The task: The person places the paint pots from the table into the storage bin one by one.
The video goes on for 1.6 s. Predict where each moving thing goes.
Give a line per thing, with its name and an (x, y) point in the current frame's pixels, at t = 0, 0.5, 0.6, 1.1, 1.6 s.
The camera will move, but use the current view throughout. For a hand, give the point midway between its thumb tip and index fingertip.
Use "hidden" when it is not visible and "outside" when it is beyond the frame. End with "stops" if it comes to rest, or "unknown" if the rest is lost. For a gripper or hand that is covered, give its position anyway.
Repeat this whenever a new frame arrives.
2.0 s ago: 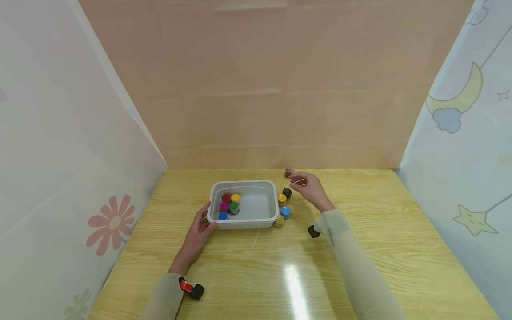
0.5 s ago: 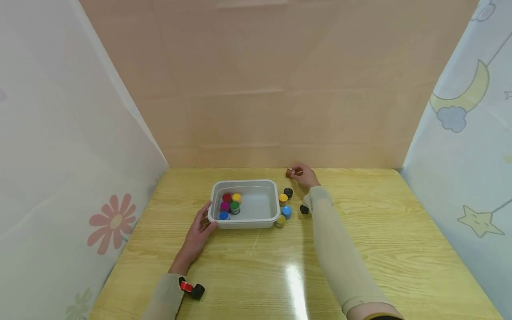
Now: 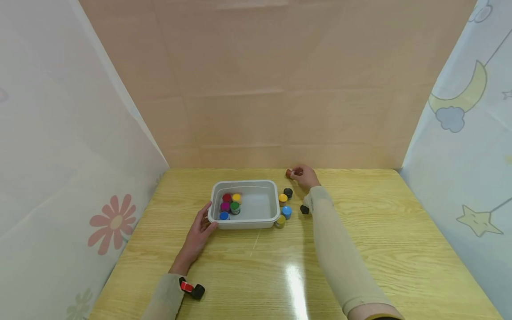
brown paint pot: (290, 174) (290, 172) (290, 172) (286, 168) (277, 172)
right hand: (296, 175) (297, 172) (297, 171) (292, 167) (283, 170)

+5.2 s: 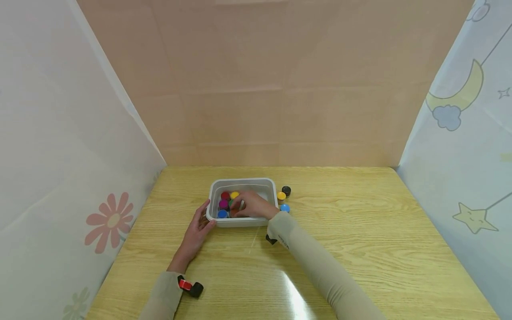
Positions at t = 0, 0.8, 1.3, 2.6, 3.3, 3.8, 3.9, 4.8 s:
light blue paint pot: (285, 208) (285, 208) (285, 208) (285, 209) (289, 205) (292, 198) (292, 196) (286, 190)
right hand: (235, 216) (250, 199) (273, 194) (286, 214) (289, 209) (292, 202) (293, 201) (285, 194)

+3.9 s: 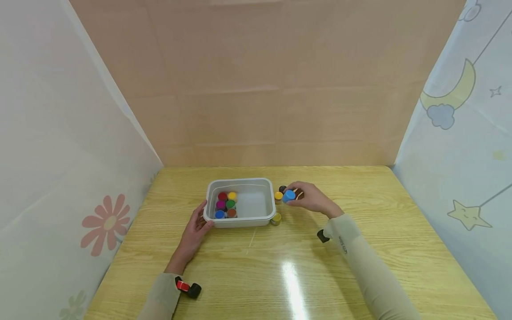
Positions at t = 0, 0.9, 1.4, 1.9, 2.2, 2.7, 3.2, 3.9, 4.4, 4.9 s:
light blue paint pot: (289, 196) (282, 190) (274, 189) (261, 190) (252, 192) (242, 191) (242, 191) (243, 193) stops
right hand: (290, 200) (282, 194) (272, 192) (258, 192) (251, 194) (242, 191) (241, 191) (242, 196) stops

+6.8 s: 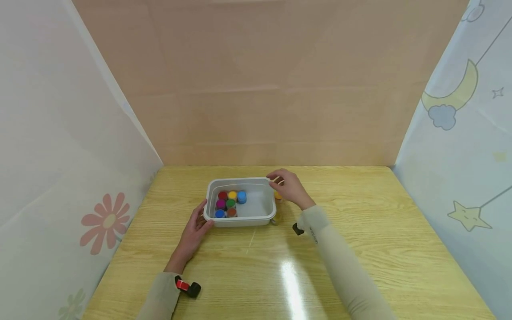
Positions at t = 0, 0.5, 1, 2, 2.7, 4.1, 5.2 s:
golden yellow paint pot: (278, 196) (278, 196) (279, 196) (286, 184) (284, 182) (265, 185) (242, 194)
right hand: (272, 181) (281, 188) (280, 197) (286, 186) (284, 180) (262, 185) (241, 194)

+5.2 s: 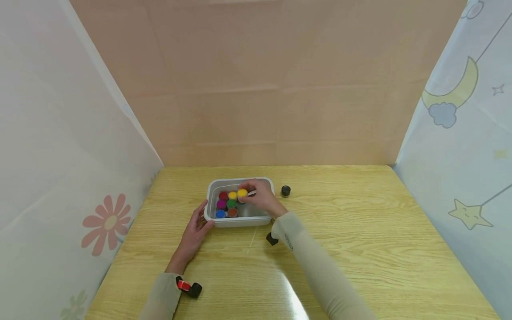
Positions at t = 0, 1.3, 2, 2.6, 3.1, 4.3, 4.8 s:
golden yellow paint pot: (242, 195) (242, 203) stops
right hand: (241, 195) (241, 206) (242, 208) (241, 207) (243, 203) (280, 214) (279, 220)

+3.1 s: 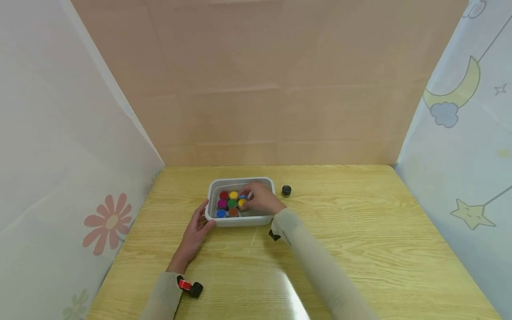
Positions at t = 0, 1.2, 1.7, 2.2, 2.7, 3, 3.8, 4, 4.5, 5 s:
ochre paint pot: hidden (278, 218) (278, 218) (285, 218) (297, 217) (301, 216) (300, 206) (299, 202) stops
right hand: (243, 203) (281, 214) (280, 220) (287, 221) (299, 220) (304, 220) (302, 206) (300, 203) stops

